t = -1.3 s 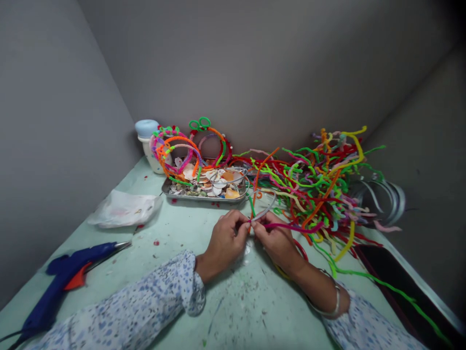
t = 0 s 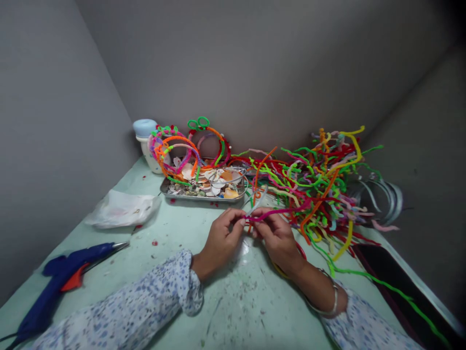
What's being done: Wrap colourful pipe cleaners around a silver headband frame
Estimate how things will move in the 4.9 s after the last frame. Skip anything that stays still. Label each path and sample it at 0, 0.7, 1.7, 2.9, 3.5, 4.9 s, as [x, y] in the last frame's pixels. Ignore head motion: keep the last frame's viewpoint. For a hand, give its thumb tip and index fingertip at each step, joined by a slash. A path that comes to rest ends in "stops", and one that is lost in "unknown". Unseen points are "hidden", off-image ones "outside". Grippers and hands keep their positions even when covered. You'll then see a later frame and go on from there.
magenta pipe cleaner: [280, 211] [281, 229] [277, 234] [245, 197] [238, 195] [238, 196]
left hand: [244, 220]/[248, 219] [253, 229]/[254, 231] [251, 229]/[250, 230] [246, 222]/[246, 223] [249, 222]/[243, 227] [248, 220]/[244, 227]
right hand: [254, 221]/[252, 214] [257, 213]/[259, 226] stops

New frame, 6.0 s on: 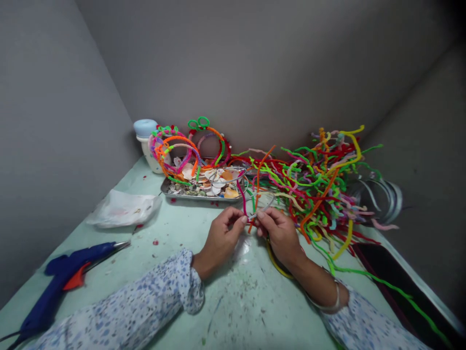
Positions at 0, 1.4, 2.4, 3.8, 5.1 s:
right hand: [258, 212]/[259, 225] [256, 214]/[255, 222] [252, 215]/[252, 224] [250, 214]/[250, 222] [254, 211]/[254, 220]

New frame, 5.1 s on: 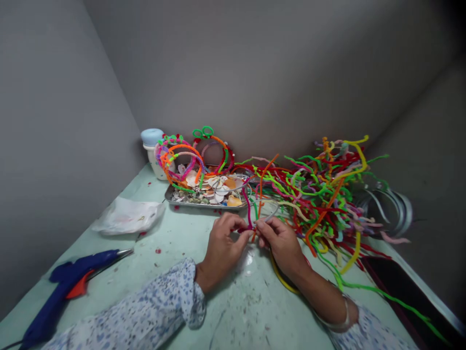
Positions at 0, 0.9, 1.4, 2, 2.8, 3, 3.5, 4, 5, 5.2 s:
silver headband frame: [266, 220] [270, 225] [270, 226] [270, 223] [279, 231] [278, 230] [271, 226] [268, 226] stops
magenta pipe cleaner: [248, 203] [250, 206] [251, 206] [247, 207] [260, 207] [263, 208] [253, 207] [253, 206] [254, 207] [257, 207]
left hand: [249, 231]/[247, 231] [253, 233]/[254, 232] [255, 235]/[257, 233] [255, 236]/[254, 235] [261, 242]/[260, 239] [260, 240]/[258, 236] [255, 236]/[256, 236] [256, 235]/[254, 233] stops
right hand: [258, 221]/[258, 230] [271, 223]/[267, 227] [273, 224]/[269, 228] [260, 225]/[251, 220] [266, 232]/[254, 222] [271, 228]/[258, 219] [278, 222]/[268, 230] [270, 223]/[267, 231] stops

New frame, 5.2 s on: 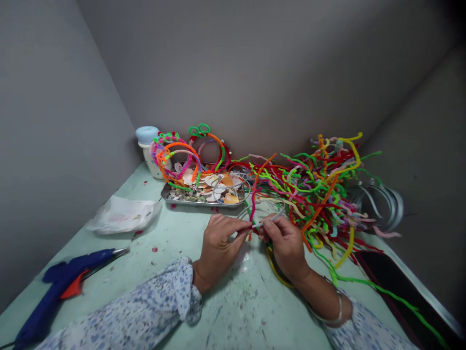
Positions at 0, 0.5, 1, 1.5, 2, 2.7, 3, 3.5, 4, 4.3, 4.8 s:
silver headband frame: [264, 222] [263, 222] [263, 223] [265, 222] [265, 223] [265, 222] [265, 222] [256, 208] [248, 199] [247, 196] [246, 196]
magenta pipe cleaner: [253, 204] [265, 212] [259, 228] [257, 233] [256, 232] [257, 234] [257, 235] [251, 227] [250, 227] [250, 228] [257, 244]
left hand: [251, 232]/[252, 227] [250, 231]/[253, 228] [251, 231]/[251, 230] [249, 230]/[250, 234] [249, 232]/[251, 233] [250, 232]/[252, 236] [248, 229]/[250, 236] [239, 221]/[242, 225] [231, 216]/[235, 220] [230, 214]/[233, 217] [233, 212]/[235, 216]
right hand: [265, 220]/[263, 230] [264, 221]/[263, 231] [263, 221]/[263, 233] [261, 223]/[261, 234] [261, 222]/[261, 233] [261, 223]/[261, 235] [261, 223]/[260, 233] [257, 224]/[249, 231] [259, 218]/[248, 222] stops

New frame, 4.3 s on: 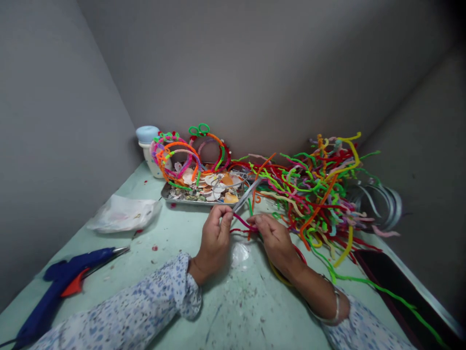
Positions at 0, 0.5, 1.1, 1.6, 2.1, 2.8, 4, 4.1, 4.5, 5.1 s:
silver headband frame: [246, 195] [245, 195] [261, 214] stops
magenta pipe cleaner: [249, 227] [256, 242] [265, 257] [265, 260] [259, 270] [255, 273] [255, 272] [253, 269] [240, 241] [226, 210]
left hand: [229, 212]/[233, 216] [232, 211]/[234, 215] [252, 227]/[252, 235] [254, 231]/[253, 237] [255, 231]/[248, 238] [253, 232]/[252, 239] [246, 230]/[244, 231] stops
right hand: [256, 217]/[247, 224] [257, 219]/[247, 225] [259, 219]/[257, 227] [259, 219]/[258, 228] [257, 220]/[257, 232] [258, 221]/[258, 233] [258, 219]/[261, 232] [258, 219]/[261, 233] stops

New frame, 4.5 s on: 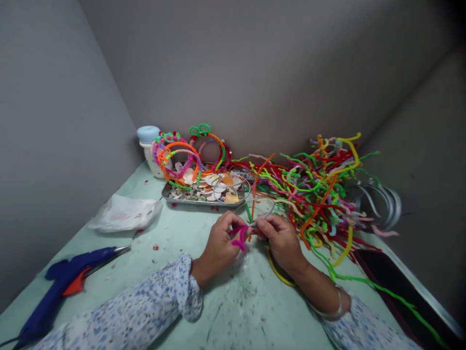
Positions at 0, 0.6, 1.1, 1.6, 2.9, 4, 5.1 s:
magenta pipe cleaner: [241, 240] [226, 210] [225, 209] [227, 206] [236, 198] [241, 200] [248, 200]
left hand: [249, 228]/[243, 231] [250, 229]/[244, 232] [250, 227]/[246, 231] [249, 225]/[246, 229] [248, 226]/[250, 225] stops

